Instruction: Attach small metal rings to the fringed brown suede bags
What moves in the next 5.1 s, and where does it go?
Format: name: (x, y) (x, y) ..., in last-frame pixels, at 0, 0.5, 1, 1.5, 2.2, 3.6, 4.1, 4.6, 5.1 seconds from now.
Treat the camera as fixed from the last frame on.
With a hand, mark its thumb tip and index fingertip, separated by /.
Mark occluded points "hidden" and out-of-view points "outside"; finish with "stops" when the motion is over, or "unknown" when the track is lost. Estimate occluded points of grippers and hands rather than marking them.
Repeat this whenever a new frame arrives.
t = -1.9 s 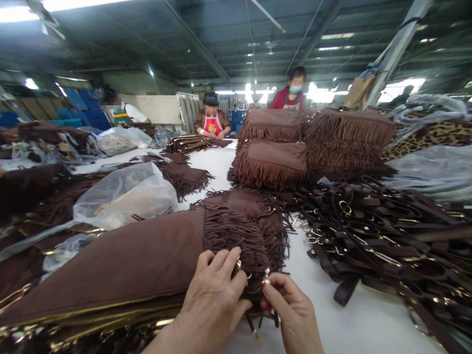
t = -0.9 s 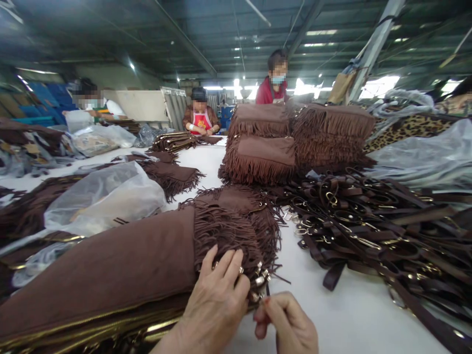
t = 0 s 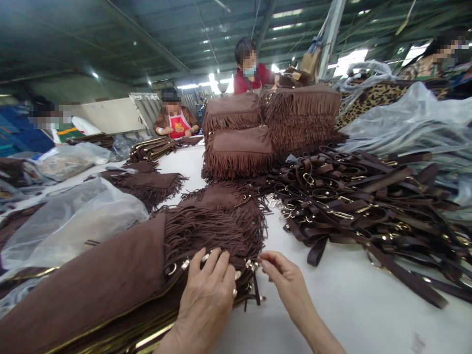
stack of fringed brown suede bags: (133, 285) (139, 284) (144, 281) (145, 283) (150, 283) (157, 272) (161, 269) (160, 268) (155, 271)
left hand: (230, 272)/(235, 271) (239, 269)/(240, 269) (238, 266)/(245, 262) (240, 270)/(243, 272) (239, 266)/(240, 273) (236, 264)/(237, 268) (235, 262)/(235, 269) (238, 259)/(237, 265) (239, 260)/(238, 265)
right hand: (257, 262)/(254, 261) (249, 262)/(244, 263) (255, 270)/(256, 272) (257, 259)/(255, 263) (254, 260)/(250, 267) (248, 259)/(244, 263) (248, 255)/(246, 262) (248, 254)/(247, 264) (259, 260)/(255, 263)

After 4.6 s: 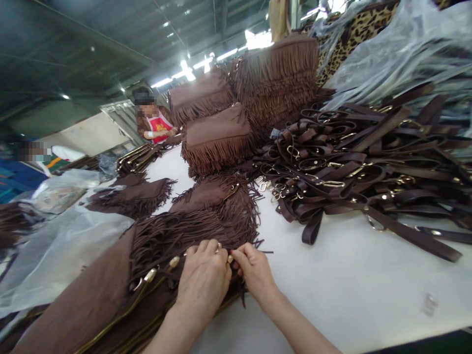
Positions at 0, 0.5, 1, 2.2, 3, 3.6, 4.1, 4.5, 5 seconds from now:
stack of fringed brown suede bags: (129, 292) (128, 295) (130, 295) (132, 294) (133, 294) (131, 295) (131, 296) (128, 305) (131, 301)
left hand: (223, 259)/(225, 264) (224, 259)/(226, 263) (235, 271)/(238, 266) (244, 269)/(243, 274) (248, 286)/(247, 284) (245, 274)/(246, 276) (244, 275)/(244, 279) (246, 275)/(246, 278) (238, 275)/(247, 270)
right hand: (233, 250)/(235, 260) (248, 252)/(245, 256) (249, 274)/(249, 267) (252, 265)/(249, 265) (258, 284)/(254, 285) (252, 277)/(252, 280) (249, 285)/(252, 288) (248, 282)/(251, 281) (340, 323)/(341, 322)

